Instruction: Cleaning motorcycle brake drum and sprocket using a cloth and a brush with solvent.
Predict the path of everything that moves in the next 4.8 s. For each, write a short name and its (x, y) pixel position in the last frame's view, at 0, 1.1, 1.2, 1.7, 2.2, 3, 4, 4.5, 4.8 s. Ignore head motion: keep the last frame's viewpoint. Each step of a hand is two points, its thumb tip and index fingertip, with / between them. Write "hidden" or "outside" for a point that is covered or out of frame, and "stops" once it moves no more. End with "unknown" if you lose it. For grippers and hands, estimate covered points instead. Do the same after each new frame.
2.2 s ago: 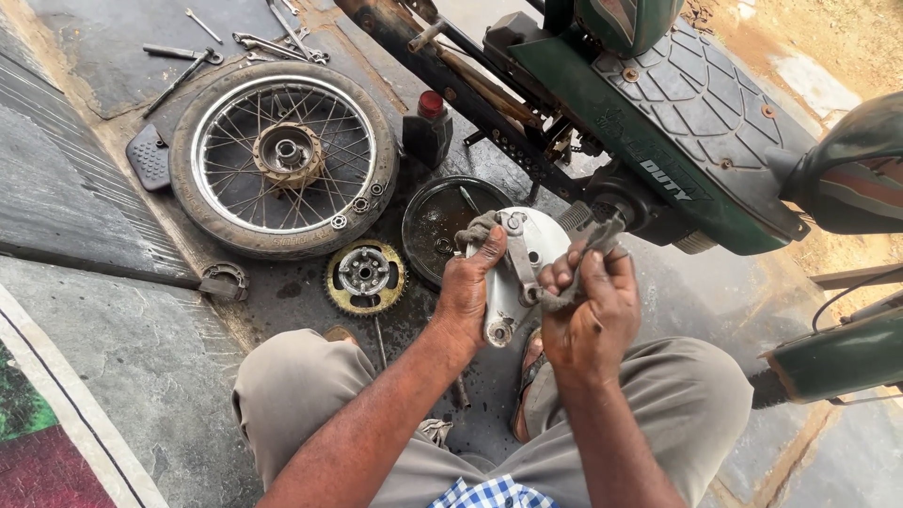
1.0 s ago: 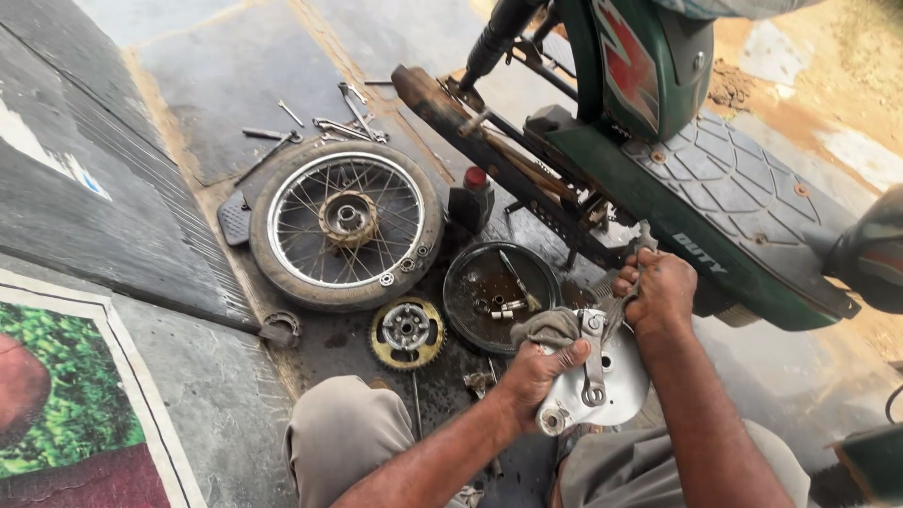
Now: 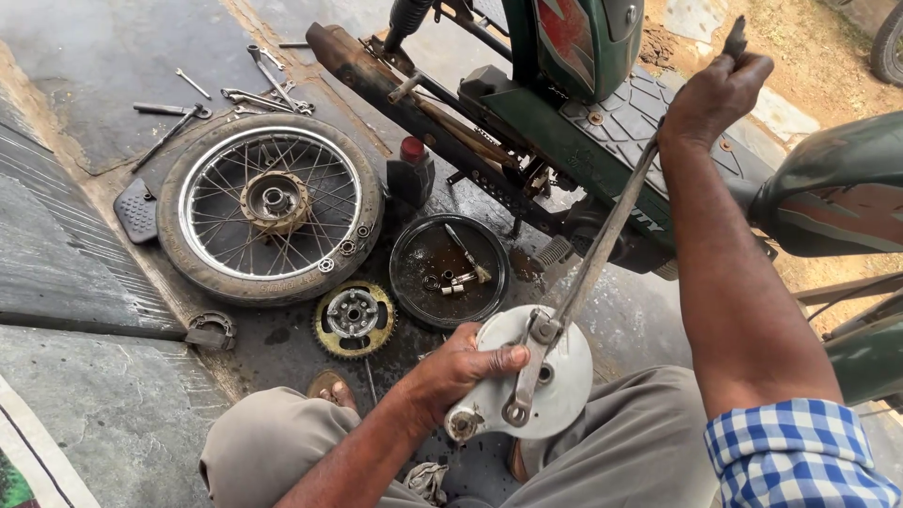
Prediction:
silver brake drum plate: (528, 373) (492, 355) (501, 357) (485, 318) (472, 305) (478, 285) (475, 311) (483, 318) (472, 299)
grey cleaning cloth: (610, 233) (423, 301) (464, 309) (537, 285) (470, 376) (459, 340) (503, 324) (531, 274) (545, 296)
left hand: (519, 347)/(538, 342) (511, 368)/(518, 340) (510, 365)/(519, 340) (431, 278)/(489, 278) (385, 276)/(458, 263) (407, 270)/(460, 261) (392, 281)/(466, 269) (416, 277)/(477, 273) (398, 271)/(452, 257)
right hand: (733, 59)/(729, 58) (528, 329)/(518, 312) (539, 329)/(524, 313) (558, 303)/(544, 277) (487, 397)/(481, 377) (483, 393)/(455, 359) (496, 356)/(494, 338) (537, 286)/(523, 298) (537, 317)/(514, 319)

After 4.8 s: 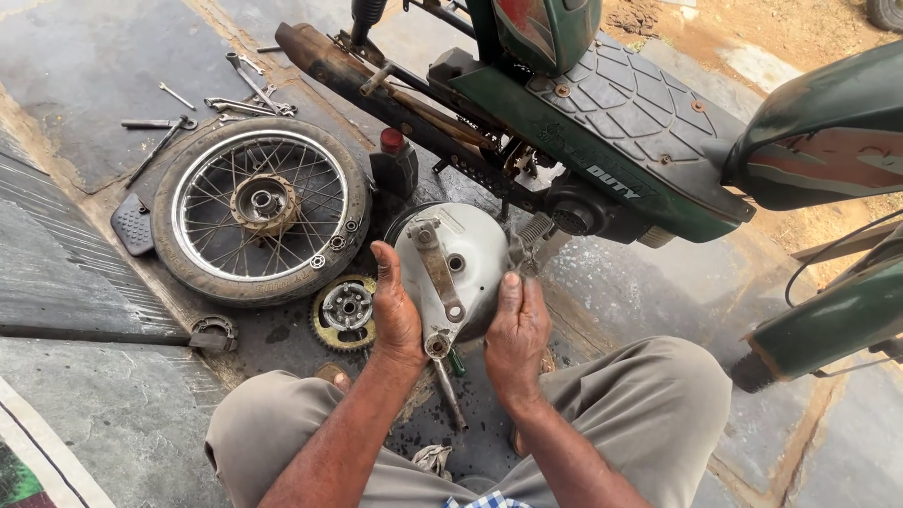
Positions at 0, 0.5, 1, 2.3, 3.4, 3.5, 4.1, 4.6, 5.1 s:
silver brake drum plate: (451, 271) (462, 280) (468, 284) (497, 253) (450, 292) (446, 298) (459, 308) (453, 305) (439, 289)
grey cleaning cloth: (519, 261) (567, 187) (488, 210) (542, 230) (530, 243) (453, 267) (473, 233) (474, 248) (486, 299)
left hand: (377, 250)/(431, 235) (399, 257)/(453, 248) (403, 250)/(460, 246) (509, 302)/(513, 283) (454, 275)/(486, 281) (444, 271)/(470, 275) (446, 276)/(476, 281) (450, 270)/(480, 279) (450, 277)/(467, 284)
right hand: (513, 281)/(493, 287) (618, 165)/(624, 137) (511, 227)/(502, 221) (548, 240)/(537, 225) (542, 268)/(525, 240) (480, 287)/(466, 256) (493, 244)/(490, 255) (496, 243)/(496, 246) (495, 300)/(497, 305)

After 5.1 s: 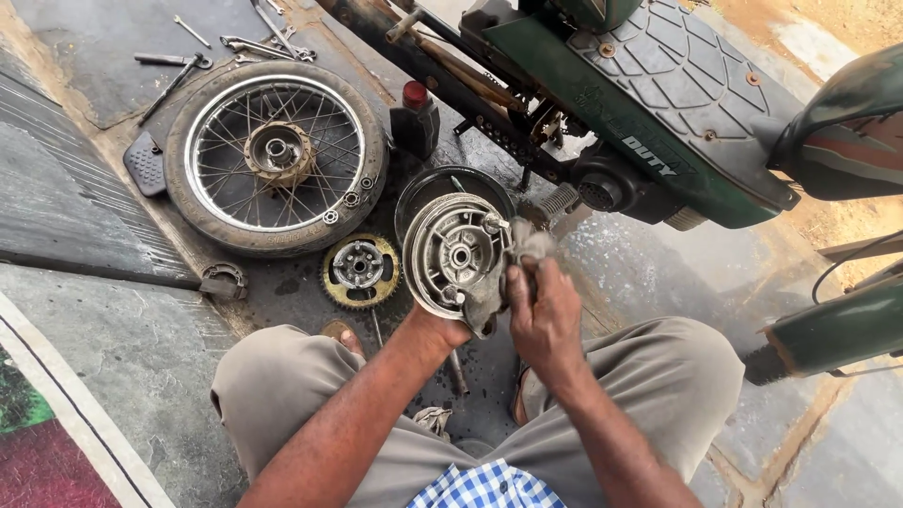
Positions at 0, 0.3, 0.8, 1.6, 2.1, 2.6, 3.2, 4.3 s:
silver brake drum plate: (457, 257) (467, 264) (460, 246) (442, 252) (447, 245) (450, 257) (460, 251) (477, 301)
grey cleaning cloth: (505, 271) (517, 263) (499, 283) (484, 296) (506, 290) (503, 309) (511, 289) (436, 276)
left hand: (470, 245)/(487, 253) (472, 251)/(486, 259) (443, 242)/(498, 247) (412, 230)/(460, 218) (442, 234)/(469, 243) (450, 228)/(483, 236) (463, 228)/(490, 233) (451, 235)/(483, 240)
right hand: (515, 272)/(516, 277) (529, 235)/(533, 237) (461, 317)/(475, 305) (452, 330)/(455, 309) (508, 267)/(516, 257) (513, 275)/(511, 265) (501, 309)/(502, 309) (439, 193)/(457, 190)

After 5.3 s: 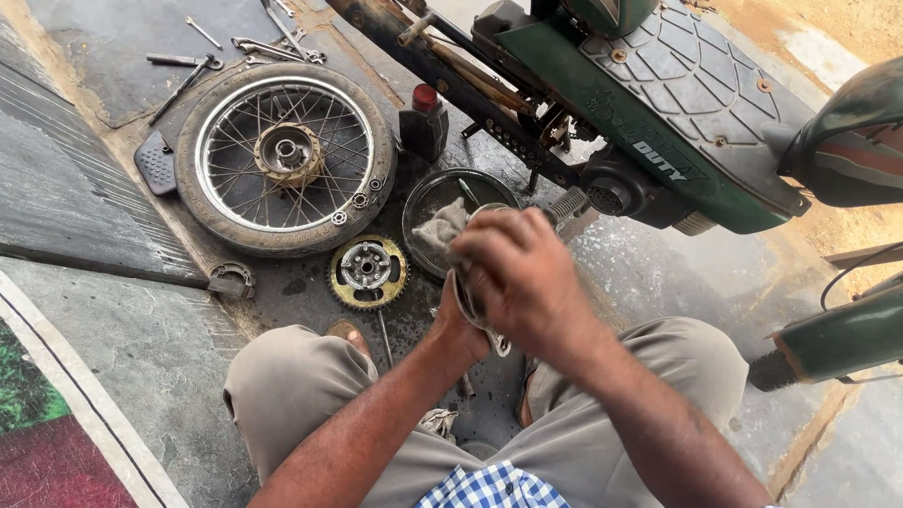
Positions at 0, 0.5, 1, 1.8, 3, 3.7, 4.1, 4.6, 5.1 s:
silver brake drum plate: (476, 289) (469, 270) (488, 293) (493, 305) (502, 298) (507, 272) (468, 248) (624, 168) (688, 110)
grey cleaning cloth: (444, 230) (498, 254) (506, 243) (509, 250) (535, 314) (551, 273) (512, 312) (590, 222) (672, 175)
left hand: (480, 246)/(511, 258) (475, 251)/(498, 264) (496, 248)/(529, 263) (506, 267)/(530, 288) (508, 272)/(531, 291) (507, 251)/(539, 276) (449, 218)/(482, 225) (579, 182)/(564, 173) (494, 201)/(480, 196)
right hand: (470, 265)/(466, 247) (492, 301)/(487, 278) (521, 299)/(492, 273) (513, 312)/(494, 280) (521, 270)/(517, 247) (548, 299)/(548, 275) (513, 338)/(505, 311) (631, 203)/(616, 200) (720, 143)/(700, 149)

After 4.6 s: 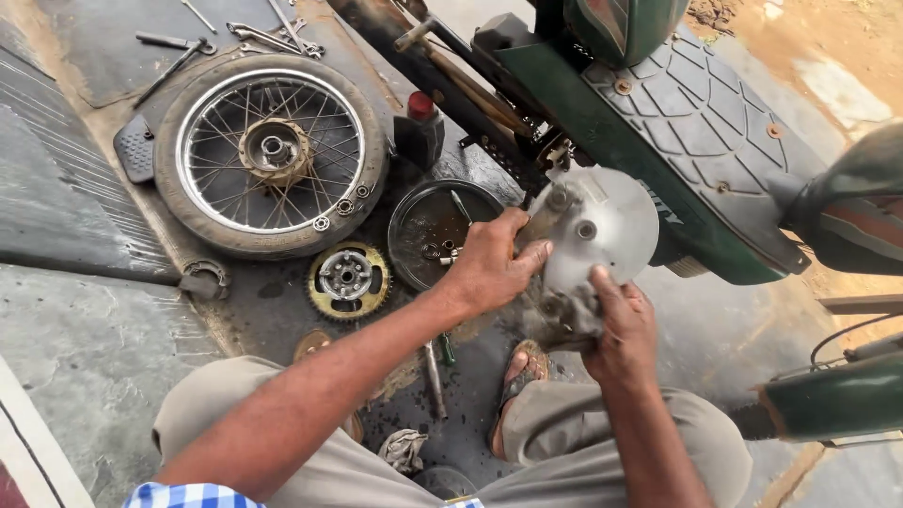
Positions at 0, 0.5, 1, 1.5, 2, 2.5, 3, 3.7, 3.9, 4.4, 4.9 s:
silver brake drum plate: (595, 233) (657, 162) (681, 137) (660, 139) stops
grey cleaning cloth: (562, 313) (650, 251) (644, 213) (666, 214) (584, 218) (613, 180) (442, 295) (393, 356) (422, 405) stops
gold toothed sprocket: (348, 281) (348, 281) (348, 281) (348, 281) (348, 281) (348, 281) (348, 281) (336, 286) (335, 296) (357, 293) (383, 255)
green-handled brush: (461, 209) (461, 209) (461, 209) (461, 209) (461, 209) (461, 209) (461, 209) (461, 209) (461, 209) (461, 209) (385, 191)
left hand: (548, 245)/(532, 230) (457, 260)/(443, 251) (468, 367)/(457, 345) (425, 357)/(409, 344) (423, 361)/(408, 350) (399, 324)/(383, 325) (436, 285)/(466, 272) (370, 283)/(330, 261) (372, 302)/(329, 264) (363, 290)/(337, 263) (365, 240)/(387, 244)
right hand: (603, 269)/(587, 262) (690, 196)/(671, 203) (681, 156)/(672, 163) (755, 144)/(747, 153) (617, 172)/(616, 157) (629, 146)/(625, 144) (463, 261)/(460, 269) (402, 311)/(407, 323) (411, 406)/(424, 396) (470, 317)/(460, 310) (457, 268)/(467, 261)

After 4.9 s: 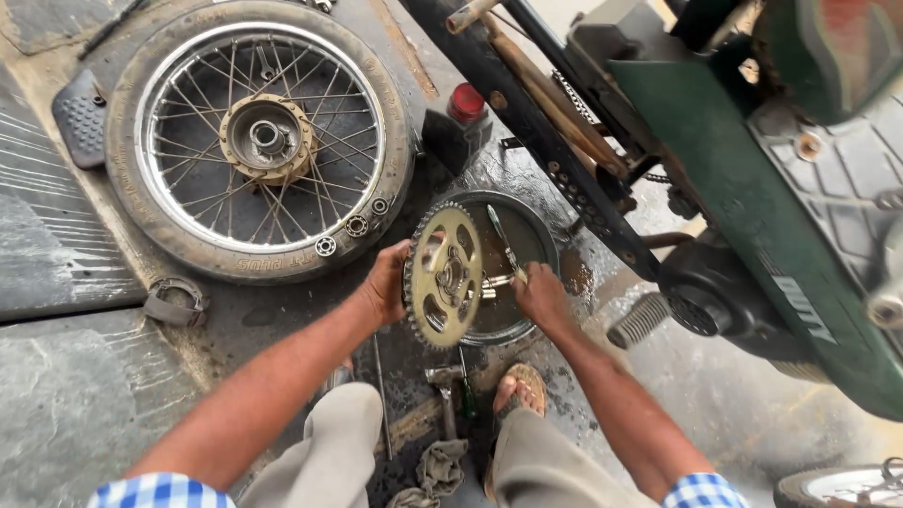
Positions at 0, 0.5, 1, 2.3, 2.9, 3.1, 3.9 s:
gold toothed sprocket: (444, 274) (435, 248) (449, 262) (457, 286) (450, 269) (444, 268) (446, 263)
green-handled brush: (505, 244) (532, 233) (533, 238) (529, 228) (531, 231) (523, 226) (524, 220)
left hand: (425, 248)/(448, 251) (416, 229)/(433, 232) (428, 236)/(457, 249) (439, 252)/(463, 261) (429, 243)/(456, 248) (423, 245)/(441, 247) (427, 239)/(446, 241)
right hand: (514, 281)/(528, 274) (515, 241)/(525, 242) (513, 244)/(513, 235) (501, 235)/(500, 231) (506, 233)/(507, 233) (507, 233)/(510, 233) (482, 221)/(485, 219)

